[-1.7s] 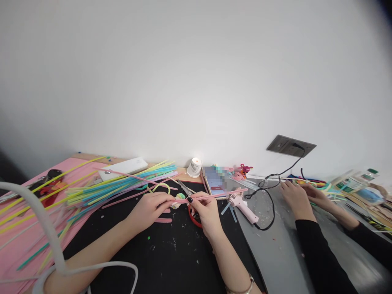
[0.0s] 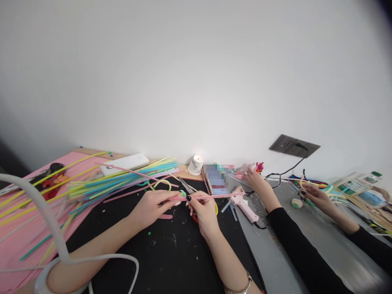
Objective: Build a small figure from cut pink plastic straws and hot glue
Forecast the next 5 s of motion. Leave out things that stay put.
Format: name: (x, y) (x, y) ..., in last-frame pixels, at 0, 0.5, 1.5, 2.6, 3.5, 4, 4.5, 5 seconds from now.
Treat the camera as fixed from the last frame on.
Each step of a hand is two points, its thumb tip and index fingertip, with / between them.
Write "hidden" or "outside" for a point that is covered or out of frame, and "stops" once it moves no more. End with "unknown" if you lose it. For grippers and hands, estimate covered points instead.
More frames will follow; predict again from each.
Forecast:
long pink pipe cleaner: (207, 197) (208, 196) (200, 195) (171, 168) (171, 165) (169, 166) (180, 170) (181, 171)
orange and yellow scissors: (195, 203) (195, 203) (195, 203) (196, 200) (195, 194) (193, 198) (189, 204) (189, 204)
short pink pipe cleaner piece: (177, 199) (174, 197) (159, 207) stops
left hand: (177, 202)/(182, 196) (175, 197)/(178, 199) (171, 186)/(176, 183) (165, 180)/(164, 179) (164, 179)/(164, 177) (164, 178)/(164, 177) (170, 185)/(170, 184) (170, 185)/(169, 186)
right hand: (188, 196)/(189, 202) (189, 194)/(190, 202) (193, 193)/(192, 196) (203, 212)/(201, 200) (192, 202)/(197, 199) (191, 205)/(195, 207) (187, 210)/(193, 212) (189, 210)/(195, 213)

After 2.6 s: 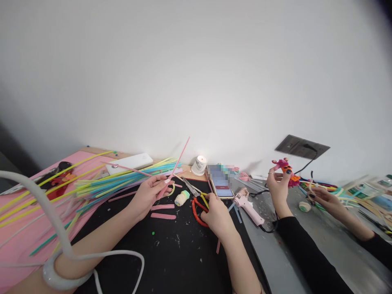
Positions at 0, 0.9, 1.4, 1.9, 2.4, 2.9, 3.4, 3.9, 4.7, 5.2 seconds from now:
long pink pipe cleaner: (175, 168) (174, 165) (173, 166) (184, 171) (185, 172) (186, 177) hidden hidden hidden hidden
orange and yellow scissors: (200, 201) (198, 195) (197, 199) (192, 205) (192, 205) (195, 208) (198, 205) (204, 196) (213, 193) (214, 193)
left hand: (169, 180)/(168, 179) (168, 179)/(168, 177) (167, 178)/(167, 177) (174, 185)/(174, 185) (174, 185)/(173, 186) (174, 188)/(171, 189) (174, 189)/(170, 191) (174, 193)/(174, 193) (169, 173)/(174, 169) (198, 179)/(199, 181)
right hand: (207, 214)/(205, 201) (196, 202)/(200, 200) (195, 206)/(199, 208) (191, 211)/(196, 213) (193, 210)/(199, 214) (196, 212)/(205, 214) (198, 208)/(205, 213) (203, 199)/(210, 206) (210, 193)/(211, 198) (211, 192)/(211, 198)

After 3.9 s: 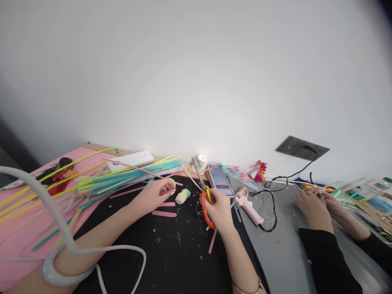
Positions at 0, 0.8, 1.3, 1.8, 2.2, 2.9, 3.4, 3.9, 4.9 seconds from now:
long pink pipe cleaner: hidden hidden hidden (199, 168) (174, 156) (167, 181) (182, 194) (172, 184) (177, 216)
orange and yellow scissors: (205, 194) (214, 192) (215, 192) (213, 191) (203, 194) (200, 200) (200, 196) stops
short pink pipe cleaner piece: (165, 204) (165, 204) (165, 204) (165, 204) (165, 204) (165, 204) (165, 204) (165, 204) (182, 192)
left hand: (176, 191)/(175, 191) (170, 171)/(176, 167) (199, 178)/(200, 180) (194, 171)/(199, 174) (169, 167)/(173, 167) (162, 183)/(162, 183) (173, 194)/(173, 192) (157, 166)/(159, 170) (176, 187)/(179, 187)
right hand: (204, 198)/(211, 204) (211, 192)/(211, 197) (212, 191)/(212, 196) (210, 193)/(211, 199) (203, 199)/(206, 201) (199, 200)/(200, 194) (201, 191)/(197, 197) (180, 206)/(179, 202) (186, 202)/(182, 194)

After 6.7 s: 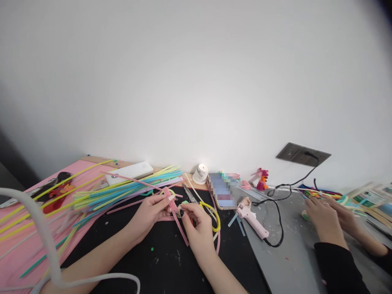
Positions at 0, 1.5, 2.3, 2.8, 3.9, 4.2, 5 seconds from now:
long pink pipe cleaner: (179, 223) (182, 212) (182, 213) (182, 215) (187, 216) stops
short pink pipe cleaner piece: (171, 200) (164, 196) (166, 199) (172, 209) (172, 204) (173, 201) (171, 200)
left hand: (174, 198)/(176, 206) (170, 196)/(172, 199) (172, 200)/(172, 207) (176, 210)/(177, 220) (180, 212)/(179, 214) (179, 210)/(178, 216) (179, 208)/(179, 215)
right hand: (184, 216)/(179, 208) (183, 210)/(182, 210) (186, 209)/(184, 212) (184, 209)/(183, 218) (179, 215)/(181, 220) (180, 213)/(179, 219) (181, 211)/(182, 222)

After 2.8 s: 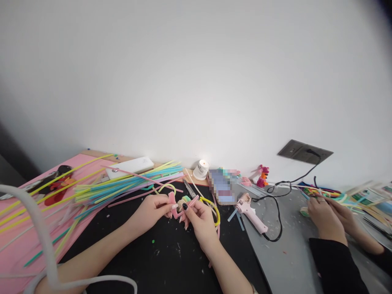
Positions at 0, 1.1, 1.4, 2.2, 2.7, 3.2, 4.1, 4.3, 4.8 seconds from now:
long pink pipe cleaner: (183, 210) (187, 211) (187, 210) (188, 209) (188, 210) (187, 208) (190, 206) (192, 206) (194, 203)
short pink pipe cleaner piece: (173, 203) (173, 199) (173, 195) (172, 195) (172, 195) (174, 195) (175, 203) (178, 207) (180, 204)
left hand: (177, 205)/(177, 214) (181, 207)/(180, 209) (180, 204)/(179, 210) (180, 203)/(180, 209) (180, 203)/(179, 211) (179, 202)/(180, 200) (172, 197)/(176, 192) (172, 202)/(176, 201) (173, 201)/(175, 204)
right hand: (185, 204)/(184, 212) (179, 209)/(181, 214) (180, 207)/(179, 213) (181, 205)/(183, 216) (179, 207)/(183, 212) (181, 207)/(182, 211) (184, 207)/(185, 209) (185, 205)/(185, 209) (189, 200)/(191, 207)

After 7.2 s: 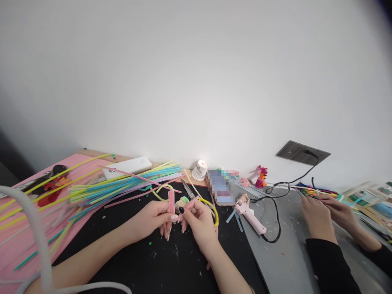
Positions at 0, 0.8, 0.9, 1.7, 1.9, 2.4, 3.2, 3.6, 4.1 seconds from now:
long pink pipe cleaner: (186, 208) (173, 229) (174, 231) (177, 204) (180, 202) (173, 197) (177, 205) stops
short pink pipe cleaner piece: (171, 203) (170, 241) (171, 239) (175, 206) (177, 203) (158, 227) stops
left hand: (179, 216)/(173, 224) (169, 255)/(160, 262) (171, 250)/(163, 257) (170, 205)/(176, 204) (168, 200)/(173, 199) (164, 196)/(170, 192) (170, 204)/(173, 206) (168, 203)/(172, 205) (169, 204)/(175, 206)
right hand: (181, 208)/(184, 213) (173, 224)/(176, 224) (175, 221)/(179, 223) (186, 203)/(188, 208) (194, 198)/(195, 204) (180, 214)/(180, 201) (188, 202)/(188, 210) (196, 198)/(186, 202) (188, 201)/(189, 209)

